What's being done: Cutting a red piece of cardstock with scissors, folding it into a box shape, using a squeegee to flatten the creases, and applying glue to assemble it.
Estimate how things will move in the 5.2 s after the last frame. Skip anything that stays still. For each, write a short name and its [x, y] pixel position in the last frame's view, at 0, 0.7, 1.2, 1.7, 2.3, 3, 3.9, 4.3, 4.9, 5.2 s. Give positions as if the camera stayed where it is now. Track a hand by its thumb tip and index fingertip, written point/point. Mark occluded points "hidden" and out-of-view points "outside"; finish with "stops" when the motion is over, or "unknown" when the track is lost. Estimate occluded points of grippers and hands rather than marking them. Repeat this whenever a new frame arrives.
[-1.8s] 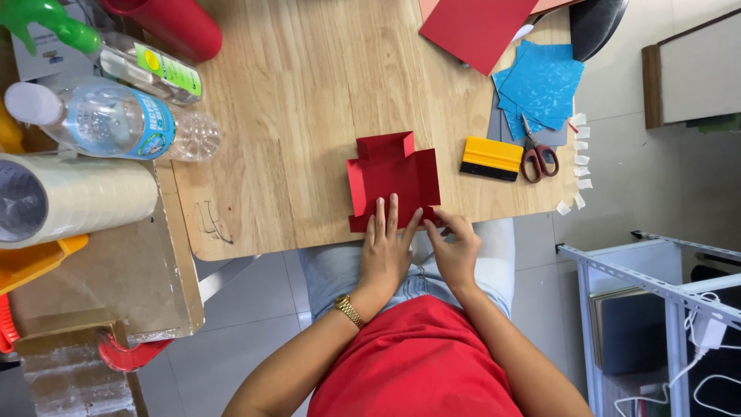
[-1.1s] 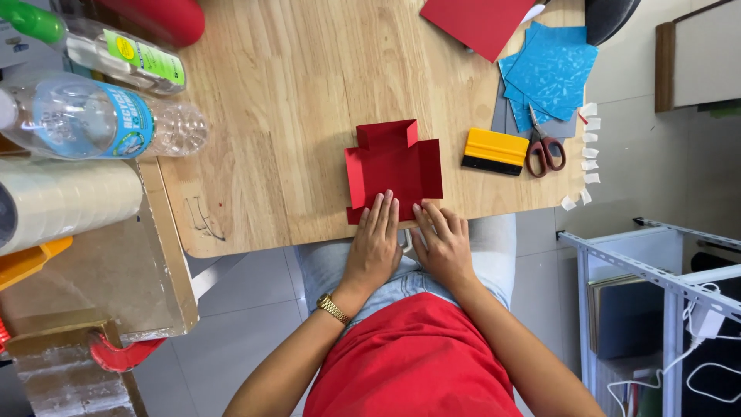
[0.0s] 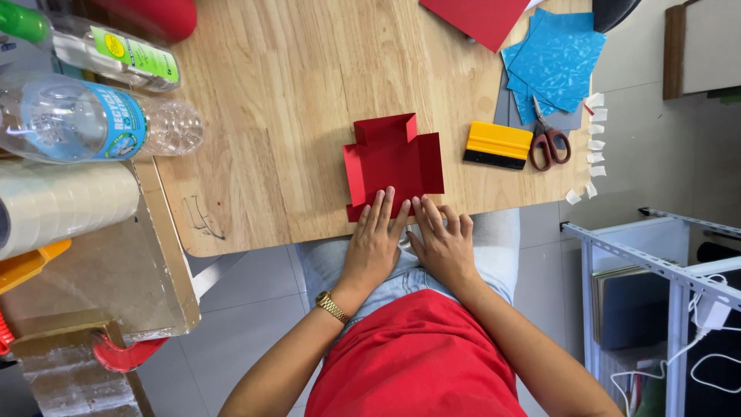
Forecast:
red cardstock box: [391, 169] [392, 168] [391, 168] [391, 169] [388, 170] [390, 172] [367, 175] [373, 184] stops
yellow squeegee with black edge: [498, 145] [498, 145] [498, 145] [498, 145] [485, 157] [452, 205] [501, 167] stops
left hand: [392, 240]/[410, 202] [389, 242]/[408, 201] [390, 243]/[408, 204] [387, 243]/[407, 203] [390, 246]/[406, 205] [388, 243]/[404, 206] [373, 217]/[376, 186] [381, 223]/[382, 193] [400, 219]/[395, 197] [401, 220]/[398, 197]
right hand: [410, 229]/[415, 202] [420, 241]/[415, 217] [449, 213]/[441, 200] [456, 201]/[457, 191] [467, 175]/[485, 145] [428, 209]/[440, 204] [449, 212]/[458, 193] [415, 235]/[407, 217] [417, 211]/[428, 216] [416, 209]/[429, 215]

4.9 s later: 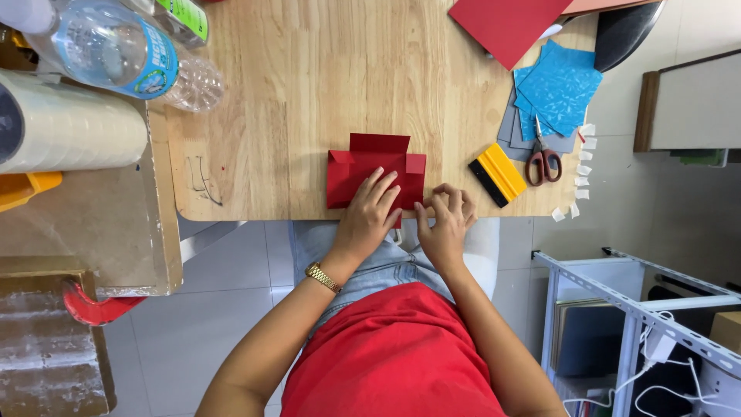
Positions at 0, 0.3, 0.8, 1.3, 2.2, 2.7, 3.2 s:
yellow squeegee with black edge: [498, 175] [498, 175] [498, 175] [498, 175] [491, 169] [445, 211] [440, 211]
left hand: [400, 208]/[399, 187] [401, 209]/[402, 187] [400, 210]/[410, 196] [399, 210]/[411, 195] [408, 236]/[411, 195] [395, 227]/[415, 199] [391, 224]/[415, 200]
right hand: [417, 204]/[426, 210] [415, 202]/[427, 210] [416, 203]/[428, 203] [412, 231]/[412, 207] [485, 185]/[496, 167] [435, 202]/[460, 187] [428, 202]/[453, 175]

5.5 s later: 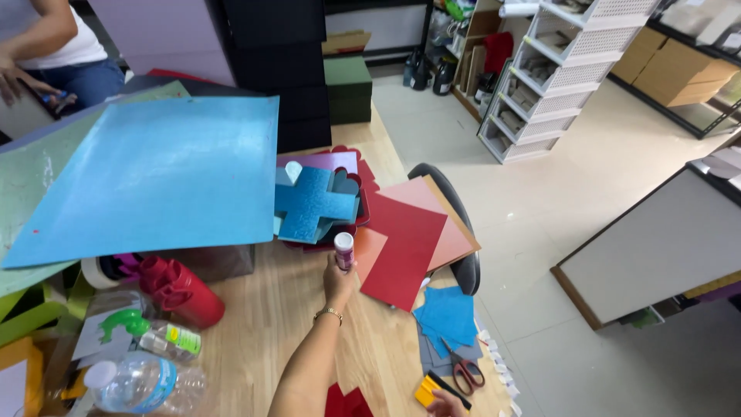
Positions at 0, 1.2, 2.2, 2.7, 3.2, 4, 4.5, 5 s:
red cardstock box: [346, 403] outside outside outside outside outside outside outside
yellow squeegee with black edge: [441, 394] [437, 411] stops
purple glue bottle: [344, 251] outside outside outside outside outside outside outside
left hand: [355, 262]/[344, 258] outside/[365, 404] outside outside outside outside outside outside
right hand: [430, 405]/[431, 387] outside outside outside outside outside outside outside

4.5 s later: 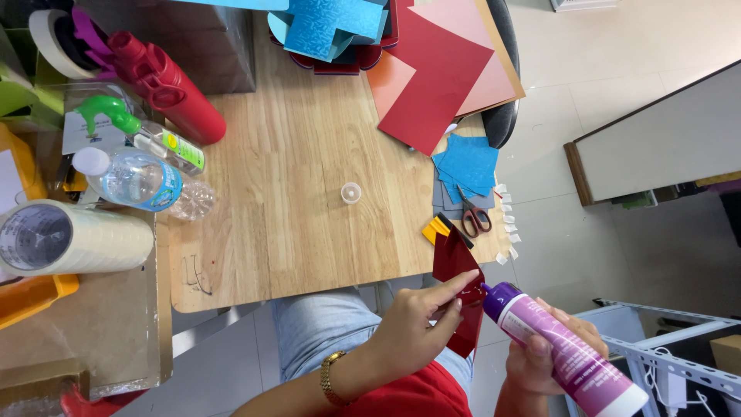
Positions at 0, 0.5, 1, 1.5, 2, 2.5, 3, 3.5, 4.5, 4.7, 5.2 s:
red cardstock box: [459, 290] [462, 281] [451, 279] [348, 259] [315, 253] [318, 249] [385, 250] [395, 294] [400, 294] [402, 297] [425, 300]
purple glue bottle: [563, 350] [532, 354] [553, 348] [407, 183] [365, 170] [354, 182] stops
left hand: [459, 304]/[476, 272] [454, 295]/[469, 263] [446, 292]/[462, 258] [335, 271]/[339, 239] [305, 266]/[306, 234] [307, 262]/[309, 230] [334, 267]/[341, 248] [394, 291]/[406, 260] [426, 324]/[408, 274] [432, 328]/[412, 277] [427, 326]/[420, 300]
right hand: [543, 336]/[573, 331] [506, 342]/[542, 325] [535, 335]/[561, 327] [391, 179]/[401, 179] [347, 171]/[364, 172] [341, 200]/[374, 159] [430, 257]/[434, 248] [439, 283]/[429, 266] [414, 306]/[416, 292] [424, 304]/[422, 294] [433, 303]/[433, 298]

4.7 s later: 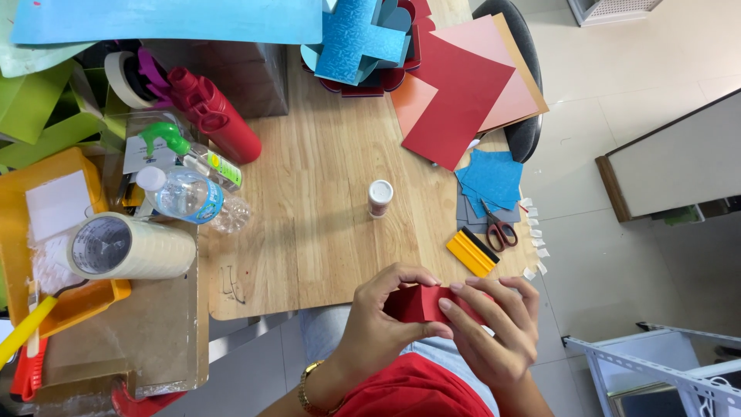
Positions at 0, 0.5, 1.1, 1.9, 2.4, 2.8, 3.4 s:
red cardstock box: [424, 305] [446, 308] [449, 306] [440, 304] [450, 306] [448, 327] [441, 330]
left hand: [453, 335]/[433, 286] [447, 332]/[441, 307] [451, 324]/[441, 303] [452, 322]/[437, 278] [463, 356]/[449, 289] [442, 329]/[442, 322] [439, 324]/[442, 320]
right hand: [445, 313]/[444, 303] [454, 313]/[455, 307] [456, 312]/[449, 305] [456, 310]/[449, 303] [464, 348]/[449, 303] [454, 325]/[449, 324] [452, 313]/[453, 325]

